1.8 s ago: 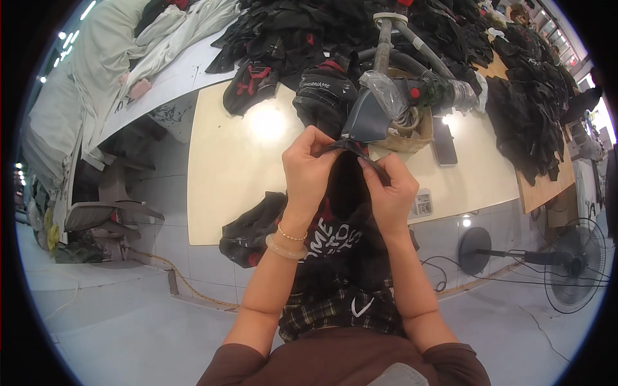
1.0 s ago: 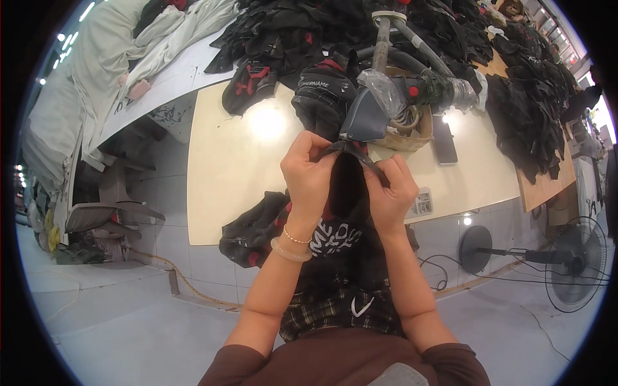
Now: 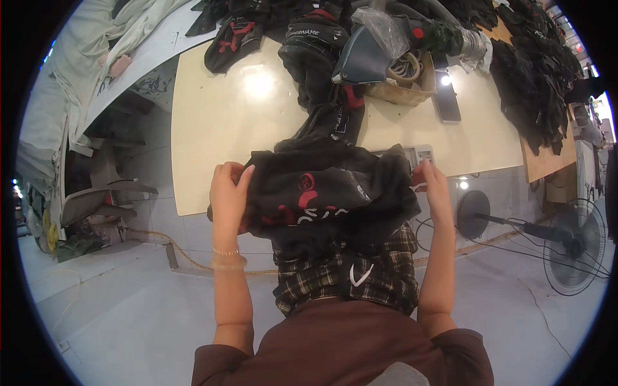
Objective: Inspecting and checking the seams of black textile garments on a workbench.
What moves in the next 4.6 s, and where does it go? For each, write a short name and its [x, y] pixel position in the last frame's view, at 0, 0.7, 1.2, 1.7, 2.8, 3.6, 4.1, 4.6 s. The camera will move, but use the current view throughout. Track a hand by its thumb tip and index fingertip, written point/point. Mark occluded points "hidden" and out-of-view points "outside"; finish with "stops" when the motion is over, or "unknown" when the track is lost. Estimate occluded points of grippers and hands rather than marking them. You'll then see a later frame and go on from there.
black T-shirt with red and white print: [326, 196] [334, 191] [338, 193] [332, 191] [333, 190] [336, 189] [330, 190] [340, 192]
left hand: [255, 169]/[245, 173] [260, 162]/[265, 156] [282, 193]/[281, 171] [288, 209]/[276, 179] [320, 181]/[321, 160] [268, 132]/[340, 132] [305, 127]/[308, 140] [354, 164]/[345, 113]
right hand: [425, 160]/[416, 172] [462, 151]/[456, 151] [467, 167]/[457, 159] [448, 175]/[444, 176] [366, 129]/[365, 136] [367, 148]/[373, 142] [372, 143]/[359, 136] [381, 138]/[374, 118]

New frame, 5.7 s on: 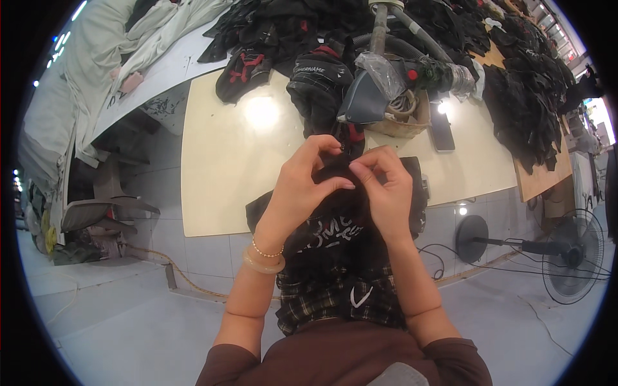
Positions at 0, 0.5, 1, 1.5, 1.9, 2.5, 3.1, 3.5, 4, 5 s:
left hand: [347, 182]/[334, 147] [343, 177]/[341, 164] [341, 142]/[336, 135] [342, 134]/[334, 131] [345, 133]/[336, 131] [348, 138]/[338, 134] [344, 183]/[341, 177] [339, 185]/[340, 170] [355, 180]/[351, 167] [337, 134]/[341, 129]
right hand: [352, 168]/[357, 167] [369, 154]/[365, 156] [352, 147]/[355, 142] [353, 139]/[358, 141] [355, 139]/[359, 141] [358, 142]/[361, 142] [352, 178]/[357, 162] [374, 155]/[376, 160] [368, 157]/[371, 158] [358, 137]/[348, 137]

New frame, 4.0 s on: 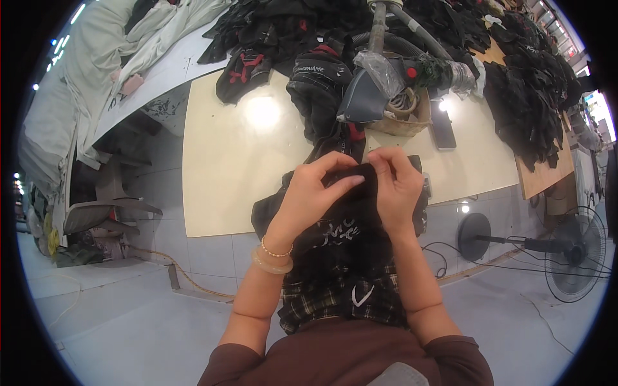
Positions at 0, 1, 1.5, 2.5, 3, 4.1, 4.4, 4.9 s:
black T-shirt with red and white print: [346, 220] [342, 208] [343, 209] [342, 208] [343, 217] [357, 224] [356, 225] [350, 220]
left hand: [355, 180]/[352, 167] [337, 133]/[341, 129] [341, 134]/[344, 128] [337, 133]/[339, 127] [324, 175]/[312, 168] [315, 186]/[324, 185] [328, 192]/[333, 194] [328, 168]/[339, 173]
right hand: [368, 156]/[371, 157] [358, 137]/[348, 136] [361, 138]/[352, 135] [358, 137]/[349, 134] [363, 180]/[363, 164] [446, 172]/[440, 163] [435, 170]/[431, 161] [393, 173]/[391, 171]

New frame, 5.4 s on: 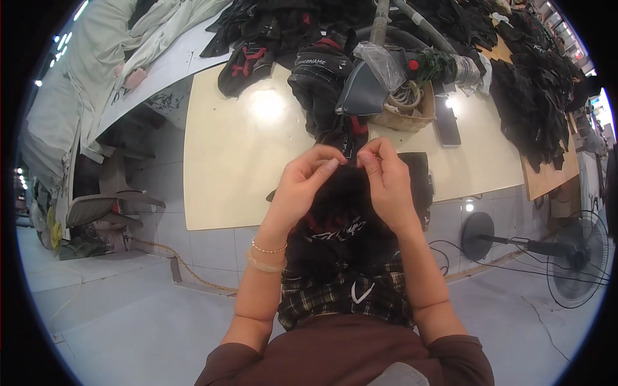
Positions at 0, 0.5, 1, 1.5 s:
black T-shirt with red and white print: [346, 214] [347, 208] [345, 200] [349, 200]
left hand: [337, 166]/[342, 167] [344, 152]/[341, 144] [339, 131]/[331, 121] [338, 127]/[330, 120]
right hand: [360, 153]/[367, 156] [362, 139]/[365, 138] [355, 134]/[365, 134] [358, 129]/[368, 134]

